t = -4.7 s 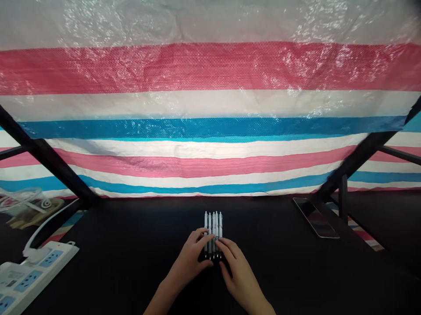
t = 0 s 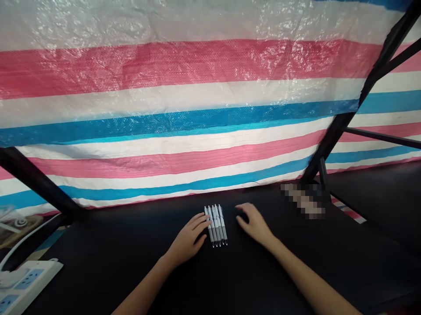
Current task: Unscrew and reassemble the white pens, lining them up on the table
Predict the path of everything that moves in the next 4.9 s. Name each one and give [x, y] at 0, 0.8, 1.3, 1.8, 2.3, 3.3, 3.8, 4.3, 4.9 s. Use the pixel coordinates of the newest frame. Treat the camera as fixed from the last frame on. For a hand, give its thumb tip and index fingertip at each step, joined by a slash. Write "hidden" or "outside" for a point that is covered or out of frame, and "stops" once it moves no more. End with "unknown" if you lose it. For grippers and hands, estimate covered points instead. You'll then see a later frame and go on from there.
white pen with gray grip: [209, 227] [212, 227] [211, 229] [218, 255] [220, 260] [214, 254] stops
left hand: [203, 233]/[213, 223] [210, 229]/[216, 229] [209, 229]/[217, 232] [214, 257]/[223, 251] [211, 261]/[212, 274] [196, 249]/[195, 259] [194, 248]/[195, 258] stops
right hand: [239, 214]/[236, 207] [230, 233]/[224, 231] [232, 230]/[225, 225] [225, 257]/[231, 271] [229, 260]/[223, 267] [234, 250]/[238, 263] [234, 250]/[239, 267] [232, 249]/[238, 264] [232, 252]/[236, 252]

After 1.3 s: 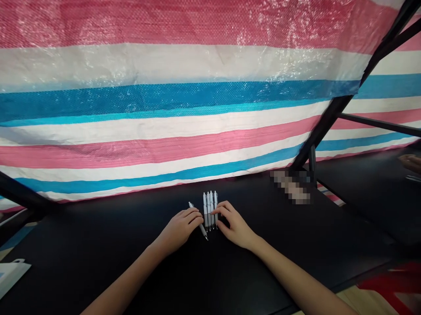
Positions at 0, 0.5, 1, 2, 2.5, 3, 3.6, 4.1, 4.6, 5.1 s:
white pen with gray grip: [199, 221] [204, 249] [206, 253] [200, 247] [200, 247] [199, 248] [200, 245] [192, 240] [193, 241] [205, 251]
left hand: [196, 222]/[205, 223] [201, 250]/[211, 244] [197, 254]/[198, 267] [181, 244]/[181, 254] [178, 243]/[180, 253] [177, 244]/[179, 254] [177, 243]/[178, 253] [170, 238]/[170, 246] [171, 239]/[171, 249] [189, 250]/[183, 257]
right hand: [220, 221]/[213, 217] [212, 250]/[217, 264] [216, 253]/[210, 260] [222, 242]/[226, 255] [222, 242]/[226, 259] [219, 242]/[225, 256] [219, 245]/[224, 244] [234, 236]/[237, 239] [232, 238]/[235, 240] [225, 240]/[227, 263]

